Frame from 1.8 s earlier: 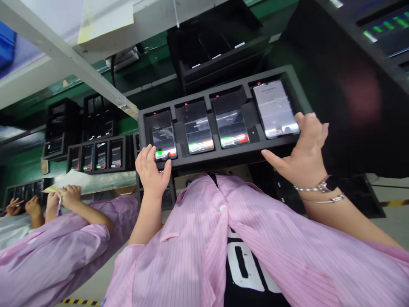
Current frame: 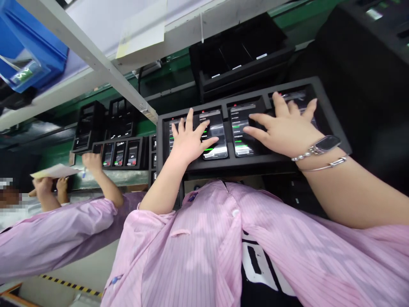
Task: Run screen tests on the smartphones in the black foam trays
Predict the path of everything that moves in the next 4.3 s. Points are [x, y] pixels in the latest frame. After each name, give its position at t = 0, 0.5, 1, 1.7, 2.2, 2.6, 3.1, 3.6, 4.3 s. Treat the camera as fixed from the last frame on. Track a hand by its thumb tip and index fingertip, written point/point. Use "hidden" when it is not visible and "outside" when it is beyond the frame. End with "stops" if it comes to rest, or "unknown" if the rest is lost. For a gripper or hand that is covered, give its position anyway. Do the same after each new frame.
left hand: [215, 140]/[207, 124] [206, 178]/[197, 153] [213, 133]/[205, 122] [211, 152]/[202, 139] [211, 151]/[204, 136] [181, 153]/[168, 142] [205, 148]/[191, 126] [227, 138]/[216, 125] [182, 137]/[168, 127]

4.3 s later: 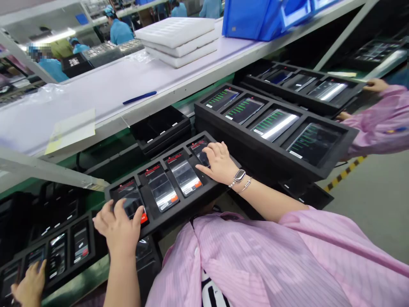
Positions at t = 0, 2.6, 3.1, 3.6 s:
black foam tray with four phones: [171, 186] [171, 186] [171, 186] [178, 181]
black foam tray with four phones: [267, 121] [277, 102] [281, 95] [217, 128]
left hand: [139, 205]/[124, 199] [256, 127]/[233, 121] [286, 191]/[285, 160] [144, 240]/[133, 230]
right hand: [195, 165]/[201, 152] [340, 123]/[340, 109] [330, 125]/[336, 115] unknown

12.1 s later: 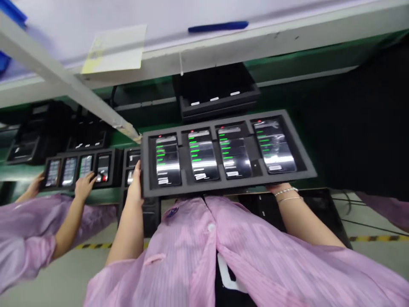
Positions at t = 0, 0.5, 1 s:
left hand: [129, 170]/[134, 163] [143, 183]/[144, 169] [184, 193]/[176, 173]

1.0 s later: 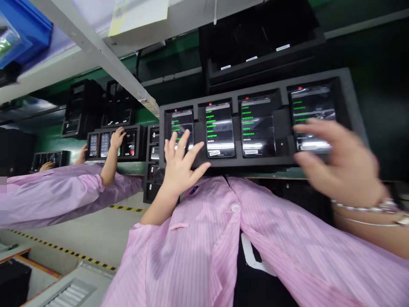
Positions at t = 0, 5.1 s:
black smartphone: [219, 130] [212, 123]
left hand: [205, 163]/[198, 143] [205, 115]/[196, 91]

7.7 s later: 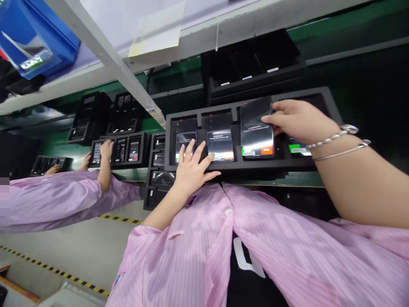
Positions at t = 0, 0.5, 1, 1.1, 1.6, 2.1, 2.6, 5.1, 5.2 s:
left hand: [220, 173]/[213, 155] [218, 169]/[209, 147] [220, 168]/[209, 146] [220, 168]/[208, 146] [195, 158]/[179, 140] [188, 153]/[172, 138] [186, 153]/[175, 142] stops
right hand: [259, 119]/[262, 116] [264, 160]/[254, 154] [306, 157]/[299, 145] [304, 158]/[300, 143] [256, 162]/[255, 150] [249, 160]/[256, 148] [265, 156]/[265, 159] [250, 157]/[259, 155] [253, 160]/[261, 151]

